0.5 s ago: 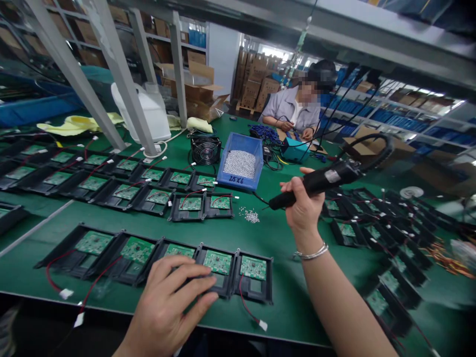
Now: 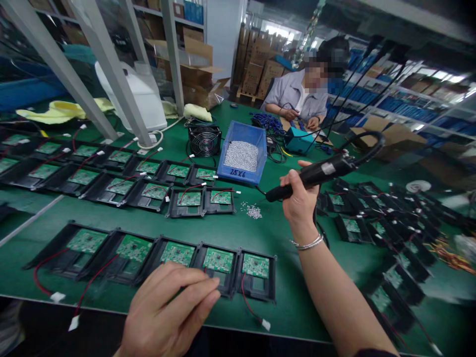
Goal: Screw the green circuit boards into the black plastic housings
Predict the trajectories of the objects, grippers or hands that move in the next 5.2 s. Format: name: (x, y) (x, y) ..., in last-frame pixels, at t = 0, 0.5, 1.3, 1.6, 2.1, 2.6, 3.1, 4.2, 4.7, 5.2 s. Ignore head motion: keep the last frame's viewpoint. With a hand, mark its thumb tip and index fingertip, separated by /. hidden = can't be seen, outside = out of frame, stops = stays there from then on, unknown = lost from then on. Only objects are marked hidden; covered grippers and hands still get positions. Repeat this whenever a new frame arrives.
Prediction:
black electric screwdriver: (312, 177) (396, 240) (423, 295) (394, 302) (359, 287) (341, 298) (351, 215) (323, 201) (312, 200) (387, 226)
left hand: (210, 285)/(221, 285) (243, 261)/(237, 241) (264, 282)/(258, 245) (254, 274)/(258, 273) (257, 270)/(259, 275) (256, 272)/(260, 276) (260, 279)/(264, 272) (255, 271)/(258, 262) (255, 266)/(254, 259) (249, 253)/(247, 239)
right hand: (289, 170)/(299, 166) (414, 221)/(402, 202) outside/(460, 259) (373, 296)/(387, 266) (338, 285)/(354, 261) (301, 292)/(321, 279) (321, 203)/(331, 194) (296, 194)/(302, 185) (285, 195)/(291, 186) (387, 216)/(363, 196)

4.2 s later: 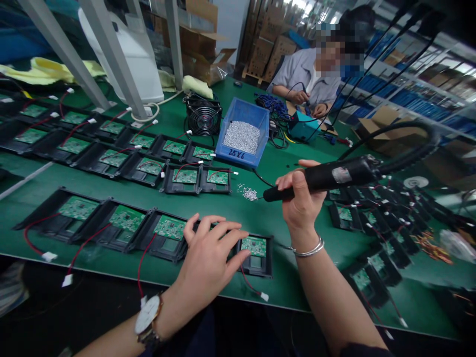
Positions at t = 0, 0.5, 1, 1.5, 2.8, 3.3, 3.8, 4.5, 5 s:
black electric screwdriver: (321, 178) (309, 178) (386, 197) (396, 219) (342, 252) (326, 250) (352, 227) (350, 185) (384, 239)
left hand: (246, 247)/(249, 238) (246, 242)/(246, 236) (241, 231)/(241, 217) (241, 225)/(242, 230) (244, 250)/(250, 236) (245, 248)/(251, 236) (244, 251)/(250, 236) (246, 241)/(247, 219) (245, 231)/(246, 229)
right hand: (295, 173)/(302, 165) (283, 173)/(290, 166) (389, 187)/(365, 172) (435, 211)/(385, 187) (313, 256)/(313, 224) (283, 256)/(292, 232) (320, 230)/(325, 202) (309, 178)/(319, 169) (443, 247)/(400, 210)

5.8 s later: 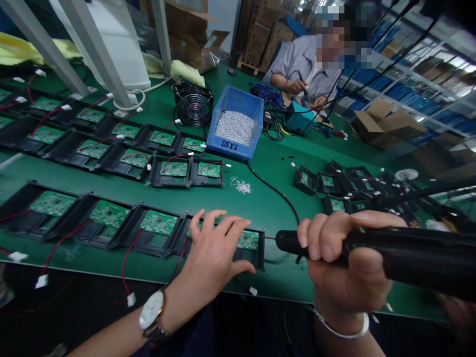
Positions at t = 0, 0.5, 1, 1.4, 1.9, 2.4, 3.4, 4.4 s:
black electric screwdriver: (387, 252) (379, 240) (364, 237) (373, 215) (308, 163) (362, 167) (351, 207) (331, 228)
black housing with green circuit board: (247, 247) (247, 247) (247, 247) (255, 245) stops
black housing with green circuit board: hidden hidden hidden hidden (202, 242) (218, 239) stops
left hand: (255, 266)/(250, 225) (244, 267)/(247, 240) (245, 266)/(247, 240) (245, 298)/(246, 227) (192, 259)/(206, 224) (227, 255)/(232, 223) (223, 225)/(225, 226) (216, 242)/(220, 238)
right hand: (364, 255)/(363, 224) (328, 238)/(332, 216) (297, 235)/(311, 222) (334, 227)/(329, 199) (281, 159)/(289, 152) (323, 161)/(324, 149) (415, 205)/(369, 171) (317, 237)/(314, 200)

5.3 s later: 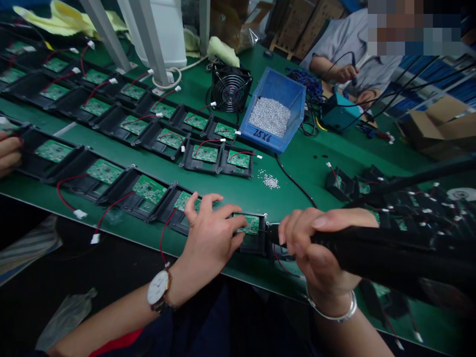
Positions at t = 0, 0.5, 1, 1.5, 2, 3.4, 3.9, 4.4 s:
black electric screwdriver: (379, 253) (434, 191) (372, 162) outside outside (393, 271) (410, 162) (402, 164)
black housing with green circuit board: (247, 233) (247, 233) (268, 243) stops
left hand: (241, 229)/(246, 229) (242, 230)/(248, 231) (269, 249)/(269, 241) (271, 222)/(267, 204) (267, 224)/(272, 225) (259, 240)/(263, 222) (265, 247)/(264, 218) (266, 241)/(264, 214)
right hand: (307, 252)/(324, 226) (413, 178)/(427, 162) (335, 158)/(344, 149) unknown

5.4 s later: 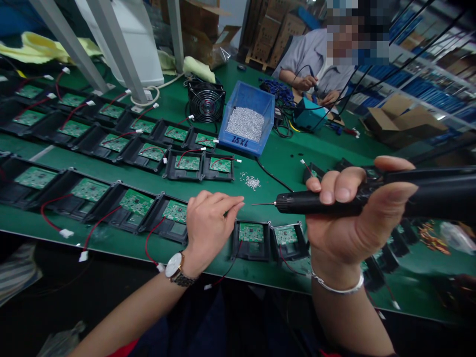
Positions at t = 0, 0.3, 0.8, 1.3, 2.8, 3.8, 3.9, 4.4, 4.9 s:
black electric screwdriver: (383, 197) (384, 199) (381, 204) (377, 208) (373, 223) (366, 232) (371, 222) (429, 206) (294, 162)
black housing with green circuit board: (251, 240) (251, 240) (251, 240) (251, 240) (251, 240) (251, 240) (251, 240) (299, 239) (308, 231)
left hand: (240, 203)/(242, 201) (240, 202)/(244, 202) (246, 209)/(247, 212) (246, 212)/(250, 217) (270, 255)/(256, 200) (258, 261)/(259, 223) (257, 264)/(256, 221) (297, 292)/(289, 226) (171, 240)/(190, 199)
right hand: (409, 181)/(385, 168) (421, 181)/(391, 168) (459, 189)/(414, 173) outside/(418, 182) (393, 228)/(376, 200) (304, 231)/(317, 211) (317, 228)/(324, 206) (430, 189)/(420, 168) (264, 161)/(273, 148)

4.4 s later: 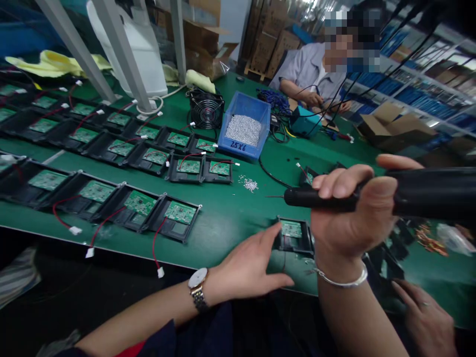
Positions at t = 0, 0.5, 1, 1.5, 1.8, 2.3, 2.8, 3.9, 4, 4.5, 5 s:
black electric screwdriver: (390, 194) (286, 163) (319, 160) (365, 190) (359, 200) (337, 195) (310, 196) (296, 192) (295, 195) (279, 204) (271, 215)
black housing with green circuit board: (294, 236) (297, 223) (297, 223) (297, 223) (297, 223) hidden hidden hidden hidden hidden hidden
black housing with green circuit board: (177, 219) (178, 220) (204, 223) (229, 224) stops
left hand: (294, 288)/(285, 225) (173, 240)/(191, 200) (212, 240)/(223, 207) (247, 217)/(244, 205) (241, 215)/(240, 219) (236, 230)/(234, 203) (228, 224)/(231, 219) stops
right hand: (387, 179)/(385, 164) (258, 163)/(267, 151) (283, 159)/(291, 147) (377, 183)/(359, 166) (377, 198)/(357, 175) (351, 192)/(337, 172) (287, 203)/(291, 183) (264, 202)/(275, 184) (265, 205)/(276, 186) (268, 209)/(279, 189) (249, 221)/(258, 202)

